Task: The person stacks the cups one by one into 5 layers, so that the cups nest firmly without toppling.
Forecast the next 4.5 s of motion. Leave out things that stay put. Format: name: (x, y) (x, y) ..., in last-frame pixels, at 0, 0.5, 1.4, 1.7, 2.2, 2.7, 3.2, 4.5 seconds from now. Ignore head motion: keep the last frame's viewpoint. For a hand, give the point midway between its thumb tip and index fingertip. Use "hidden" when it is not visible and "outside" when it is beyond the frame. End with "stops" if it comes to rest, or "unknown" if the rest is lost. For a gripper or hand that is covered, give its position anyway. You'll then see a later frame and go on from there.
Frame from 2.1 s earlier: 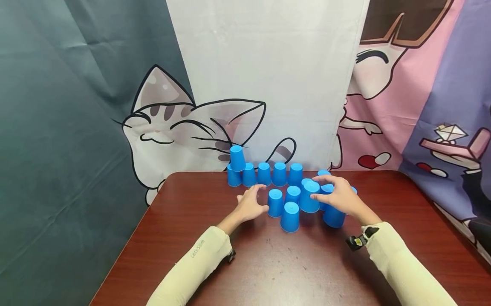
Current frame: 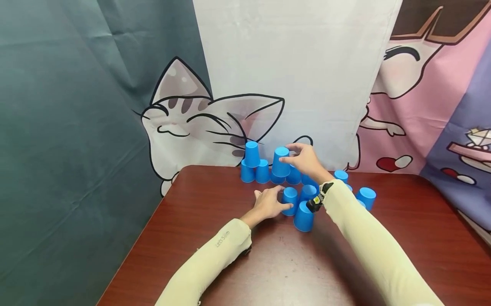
blue plastic cup: (281, 162) (274, 156) (269, 155) stops
blue plastic cup: (289, 201) (290, 201) (290, 202) (289, 201) (289, 202) (289, 201) (292, 193) (291, 159)
left hand: (289, 197) (288, 197) (289, 197) (289, 198) (289, 197) (288, 197) (290, 188) (289, 157)
right hand: (283, 152) (275, 146) (271, 146) (276, 147) (292, 159) (301, 187) (307, 203) (305, 212)

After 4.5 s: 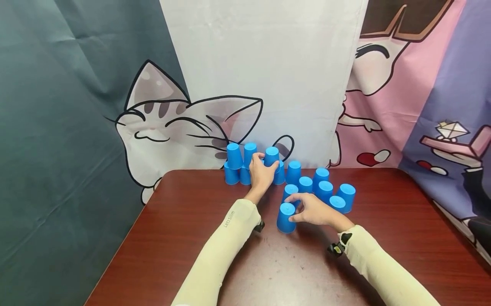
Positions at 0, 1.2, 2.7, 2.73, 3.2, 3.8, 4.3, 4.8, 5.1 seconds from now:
blue plastic cup: (286, 218) (286, 218) (286, 219) (286, 219) (286, 219) (286, 212) (290, 184) (288, 167) (288, 160)
left hand: (270, 158) (268, 157) (269, 164) (268, 165) (239, 164) (233, 172) (237, 176) (239, 178) (240, 179)
right hand: (286, 212) (286, 213) (286, 213) (286, 213) (286, 214) (287, 204) (293, 176) (290, 158) (291, 152)

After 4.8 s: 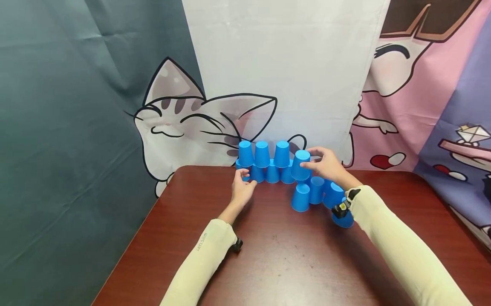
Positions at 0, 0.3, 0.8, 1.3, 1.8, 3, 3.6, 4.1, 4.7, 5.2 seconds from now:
blue plastic cup: (301, 166) (301, 159) stops
blue plastic cup: (301, 198) (301, 198) (301, 198) (301, 198) (301, 198) (302, 198) (295, 194) (280, 177) (263, 149) (255, 137)
left hand: (251, 175) (253, 176) (256, 177) (261, 183) (269, 188) (300, 187) (295, 185) (279, 168) (259, 139) (251, 128)
right hand: (304, 157) (304, 151) (302, 150) (304, 148) (314, 156) (350, 195) (350, 206) unknown

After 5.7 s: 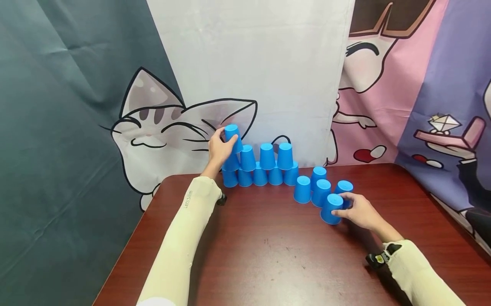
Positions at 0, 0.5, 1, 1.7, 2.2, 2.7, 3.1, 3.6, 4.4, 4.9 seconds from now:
blue plastic cup: (332, 209) (332, 209) (331, 209) (318, 189) (295, 168) (276, 150) (264, 140) (254, 136) stops
left hand: (230, 130) (228, 132) (224, 151) (233, 167) (240, 171) (249, 177) (251, 178) (252, 179) (253, 182) (256, 184)
right hand: (335, 205) (335, 206) (335, 206) (324, 183) (301, 159) (281, 142) (269, 133) (258, 130) (256, 131) (269, 138)

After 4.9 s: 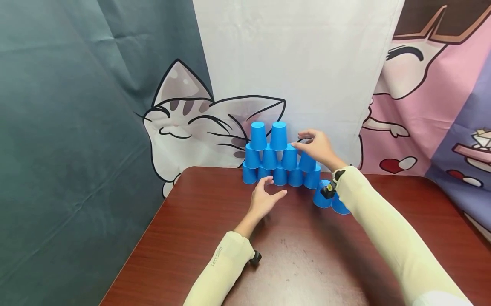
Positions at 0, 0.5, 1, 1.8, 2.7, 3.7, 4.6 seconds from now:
blue plastic cup: (321, 195) (321, 195) (321, 195) (326, 192) (320, 154) (306, 135) (297, 137)
left hand: (279, 183) (283, 184) (285, 186) (287, 189) (289, 192) stops
right hand: (296, 139) (319, 159) (329, 179) (329, 183) (325, 142) (310, 123) (303, 126)

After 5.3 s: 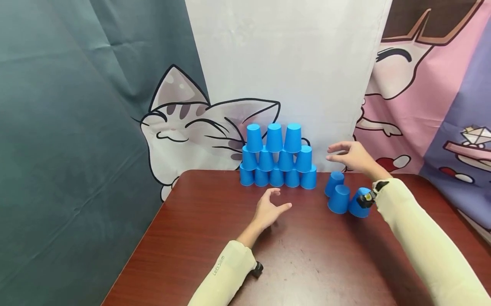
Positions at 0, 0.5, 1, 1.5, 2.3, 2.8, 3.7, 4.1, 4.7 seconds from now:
blue plastic cup: (339, 199) (339, 199) (339, 199) (336, 198) (308, 184) (281, 138) (260, 115) (257, 129) (256, 120)
blue plastic cup: (360, 203) (360, 203) (364, 203) (362, 204) (350, 206) (341, 189) (307, 122) (287, 106) (285, 108)
left hand: (285, 197) (286, 197) (315, 195) (336, 195) (305, 176) (277, 130) (256, 108) (254, 114) (255, 106)
right hand: (329, 154) (363, 185) (368, 196) (363, 199) (350, 199) (340, 180) (306, 114) (290, 99) (289, 100)

